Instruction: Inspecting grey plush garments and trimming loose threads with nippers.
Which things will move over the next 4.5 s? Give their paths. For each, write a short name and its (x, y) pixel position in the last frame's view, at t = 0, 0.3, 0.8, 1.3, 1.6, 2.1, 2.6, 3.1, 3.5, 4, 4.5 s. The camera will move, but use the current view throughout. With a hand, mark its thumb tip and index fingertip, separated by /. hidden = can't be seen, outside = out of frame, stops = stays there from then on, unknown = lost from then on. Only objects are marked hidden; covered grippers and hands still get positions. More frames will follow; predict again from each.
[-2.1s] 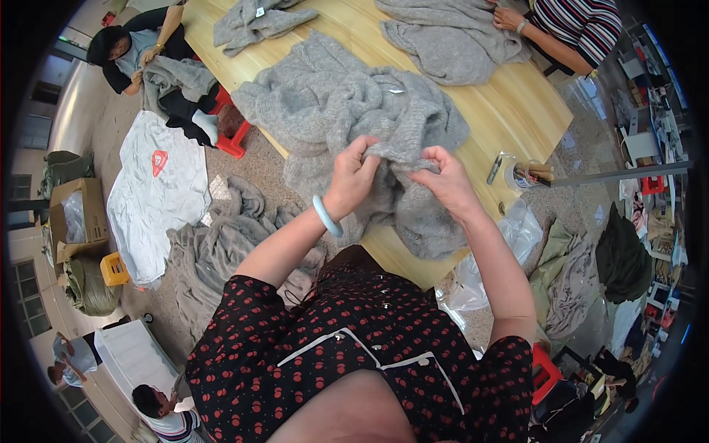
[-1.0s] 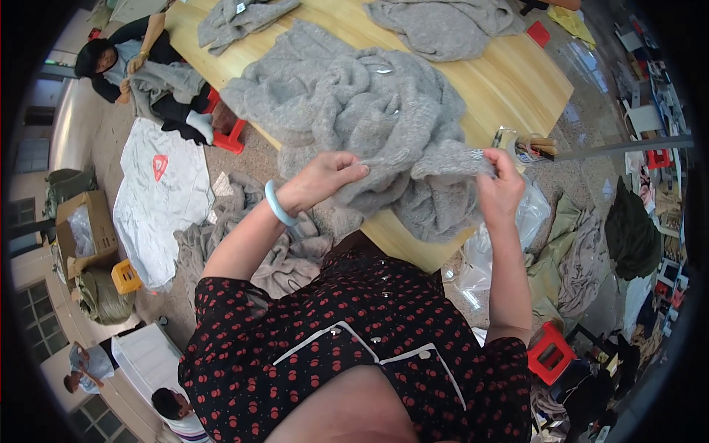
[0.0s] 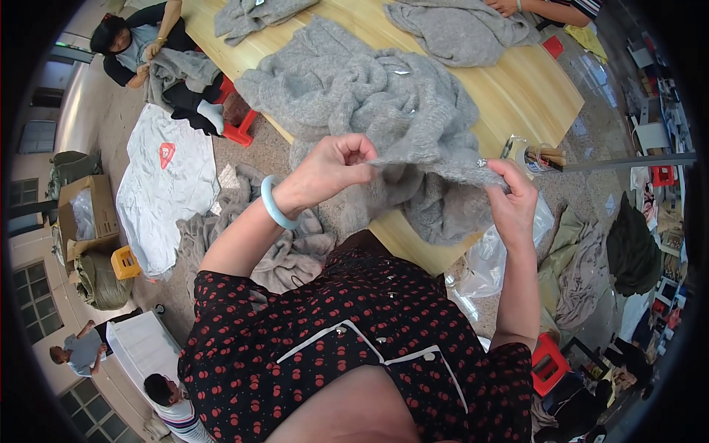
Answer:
grey fuzzy cardigan: (410, 150) (409, 147) (415, 145) (409, 136) (408, 133) (407, 131) (400, 131) stops
left hand: (375, 172)/(371, 168) (402, 163)/(398, 158) (410, 184)/(408, 172) (428, 179)/(430, 168) (418, 164)/(423, 162) (408, 171)/(407, 164) (397, 171)/(406, 159) (400, 166)/(404, 159) (396, 166)/(399, 159) (390, 171)/(403, 156) (401, 158)/(401, 152)
right hand: (490, 184)/(487, 164) (482, 186)/(477, 168) (483, 195)/(492, 184) (458, 197)/(451, 184) (452, 184)/(438, 169) (437, 179)/(427, 164) (426, 169)/(413, 147) (426, 173)/(415, 155) (420, 172)/(410, 155) (421, 175)/(416, 156) (416, 165)/(415, 149)

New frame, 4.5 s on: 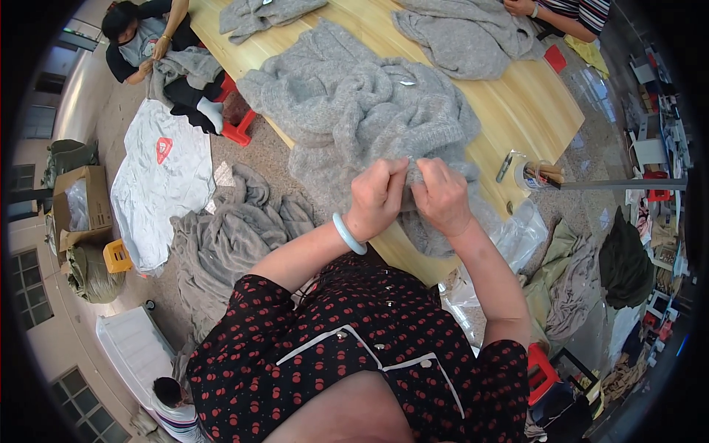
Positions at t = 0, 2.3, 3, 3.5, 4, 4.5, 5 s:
grey fuzzy cardigan: (404, 144) (403, 137) (403, 142) (405, 154) stops
left hand: (404, 172)/(406, 167) (414, 171)/(421, 164) (411, 166)/(418, 164) (396, 182)/(395, 174) (389, 181)/(392, 180) (398, 188)/(400, 195) (383, 191)/(385, 187)
right hand: (419, 180)/(419, 165) (433, 186)/(432, 172) (433, 181)/(428, 171) (439, 164)/(438, 148) (453, 162)/(450, 151) (450, 164)/(452, 157) (453, 188)/(450, 175)

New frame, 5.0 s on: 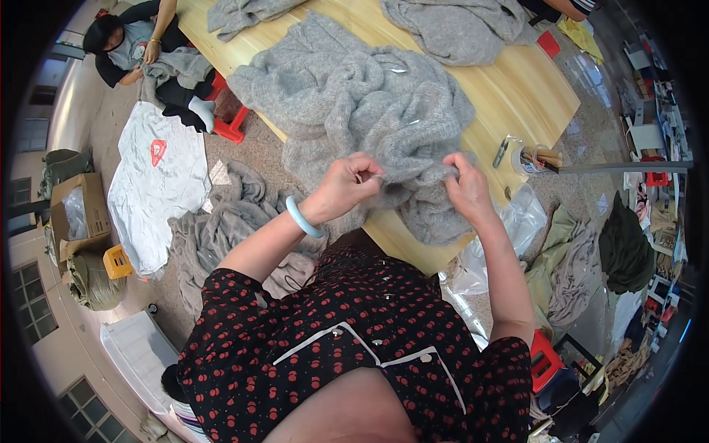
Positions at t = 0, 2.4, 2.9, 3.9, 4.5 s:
grey fuzzy cardigan: (399, 146) (402, 137) (384, 118) (370, 115) (375, 123)
left hand: (378, 179)/(380, 175) (390, 153)/(392, 154) (419, 140)/(426, 136) (401, 164)/(409, 150) (405, 162)/(411, 152)
right hand: (450, 174)/(446, 161) (465, 168)/(469, 155) (443, 157)/(439, 140) (424, 156)/(421, 145) (435, 162)/(424, 145)

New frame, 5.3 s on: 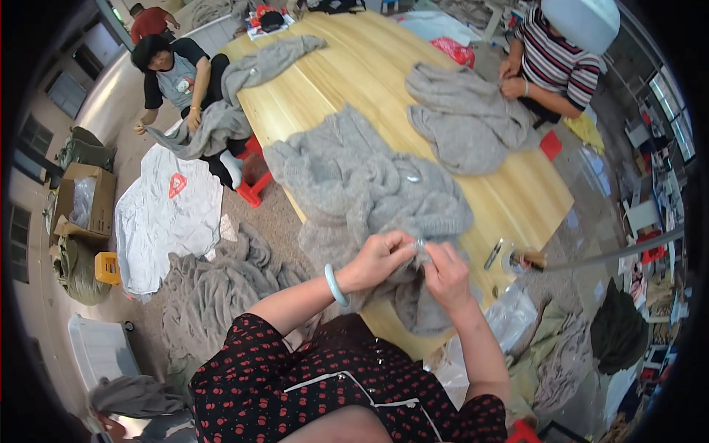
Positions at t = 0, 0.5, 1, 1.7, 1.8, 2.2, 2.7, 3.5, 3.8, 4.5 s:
grey fuzzy cardigan: (399, 219) (407, 218) (405, 223) (404, 221) (405, 222) (407, 220) (405, 229) (408, 241) (414, 251) (391, 226)
left hand: (412, 251)/(413, 249) (422, 242)/(418, 241) (424, 239)/(434, 231) (413, 247)/(430, 234) (412, 247)/(429, 236) (417, 250)/(430, 239) (419, 258)/(419, 248) (380, 269)/(380, 270) (398, 258)/(399, 256) (415, 250)/(413, 246)
right hand: (428, 259)/(427, 247) (435, 246)/(436, 236) (441, 252)/(443, 239) (439, 254)/(439, 244) (438, 255)/(440, 244) (435, 257)/(440, 248) (440, 258)/(442, 245) (467, 269)/(470, 258) (484, 274)/(484, 261) (427, 249)/(429, 244)

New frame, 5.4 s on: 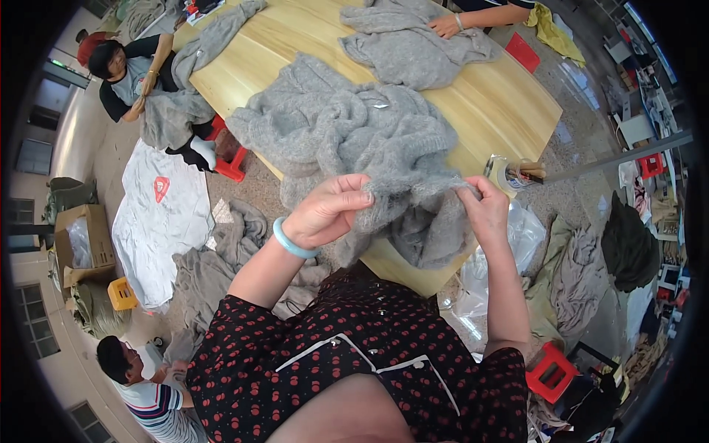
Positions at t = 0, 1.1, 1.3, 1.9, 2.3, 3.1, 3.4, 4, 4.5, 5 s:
grey fuzzy cardigan: (393, 177) (376, 158) (376, 156) (376, 157) (376, 158) (376, 159) (378, 157) (379, 161) (385, 172) (385, 179)
left hand: (367, 195)/(381, 185) (396, 177)/(397, 168) (391, 179)/(389, 172) (385, 177)/(390, 169) (391, 181)/(397, 173) (393, 166)/(396, 162) (380, 171)/(385, 164) (396, 169)/(396, 155) (379, 164)/(387, 178) (377, 238)/(382, 232)
right hand: (462, 189)/(465, 180) (423, 183)/(414, 171) (414, 181)/(408, 169) (410, 176)/(396, 157) (419, 179)/(408, 164) (410, 168)/(409, 159) (404, 169)/(402, 158) (422, 170)/(419, 160) (414, 216)/(406, 207) (424, 207)/(420, 190)

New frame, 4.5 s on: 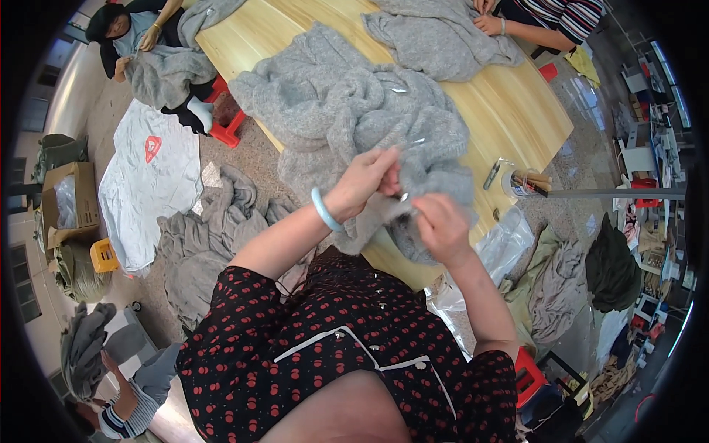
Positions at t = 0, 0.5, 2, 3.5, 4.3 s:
grey fuzzy cardigan: (401, 161) (393, 166) (229, 356) hidden hidden
grey fuzzy cardigan: (287, 81) (287, 81) (287, 81) (362, 130) (344, 162)
left hand: (395, 152)/(400, 167) (376, 225)/(381, 219) (130, 402)/(124, 397) (321, 180)/(343, 178) (331, 221)/(334, 196)
right hand: (424, 211)/(419, 202) (429, 201)/(427, 182) (356, 304)/(329, 288) (396, 223)/(384, 221) (397, 208)/(375, 181)

